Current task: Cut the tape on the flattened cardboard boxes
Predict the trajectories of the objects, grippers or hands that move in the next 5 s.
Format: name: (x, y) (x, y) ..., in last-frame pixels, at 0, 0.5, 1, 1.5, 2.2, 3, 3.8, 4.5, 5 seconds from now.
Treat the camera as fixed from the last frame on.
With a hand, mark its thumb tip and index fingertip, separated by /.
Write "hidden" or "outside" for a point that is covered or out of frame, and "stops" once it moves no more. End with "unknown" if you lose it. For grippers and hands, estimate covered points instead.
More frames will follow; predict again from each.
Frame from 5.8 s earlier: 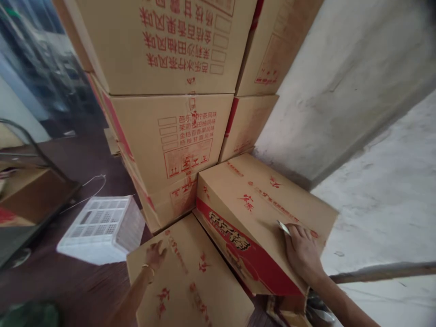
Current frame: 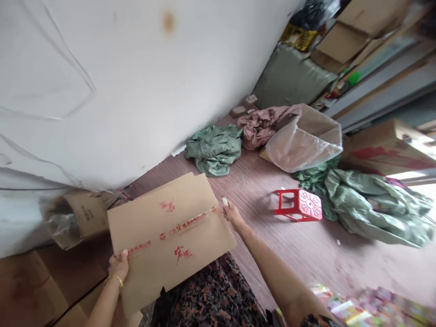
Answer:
taped cardboard box with red print: (172, 233) (172, 233) (180, 225) stops
small white utility knife: (225, 203) (228, 209) (229, 201) (225, 199) (238, 218) (231, 210) (225, 202) (236, 207) (114, 286)
left hand: (123, 249)/(116, 253) (176, 212)/(181, 202) (211, 196)/(218, 193) (220, 191)/(221, 195) (219, 191)/(221, 196) (218, 194)/(219, 199) unknown
right hand: (222, 202)/(221, 204) (228, 207)/(224, 213) (231, 203)/(231, 206) (227, 200)/(227, 203) (241, 218)/(241, 220) (232, 210)/(231, 213) (229, 203)/(228, 206) (234, 208)/(234, 218) (137, 279)/(140, 294)

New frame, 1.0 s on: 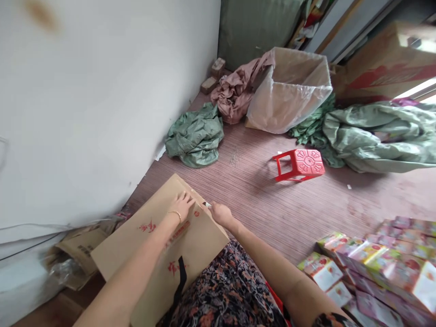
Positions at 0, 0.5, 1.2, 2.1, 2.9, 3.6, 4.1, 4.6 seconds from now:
small white utility knife: (208, 205) (204, 204) (221, 219) (212, 213) (204, 207) (213, 213) outside (113, 321)
left hand: (186, 208)/(194, 200) (194, 199)/(197, 201) (193, 200)/(198, 202) (193, 203)/(197, 206) unknown
right hand: (209, 207)/(211, 209) (205, 205)/(207, 206) (222, 220)/(225, 220) (212, 214)/(214, 215) (207, 207)/(209, 209) (210, 215)/(214, 224) (128, 321)/outside (114, 295)/(111, 292)

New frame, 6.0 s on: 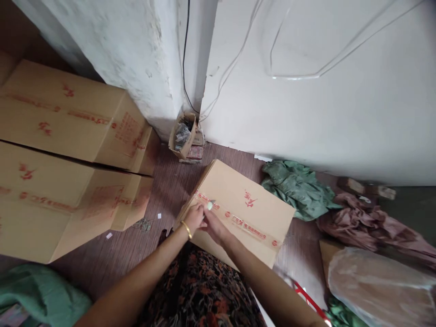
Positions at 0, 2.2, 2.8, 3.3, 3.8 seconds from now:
small white utility knife: (209, 206) hidden hidden (216, 201) (235, 211)
left hand: (199, 203)/(204, 211) (195, 202)/(196, 205) (195, 202)/(196, 206) (195, 203)/(195, 207) (204, 197)/(204, 197)

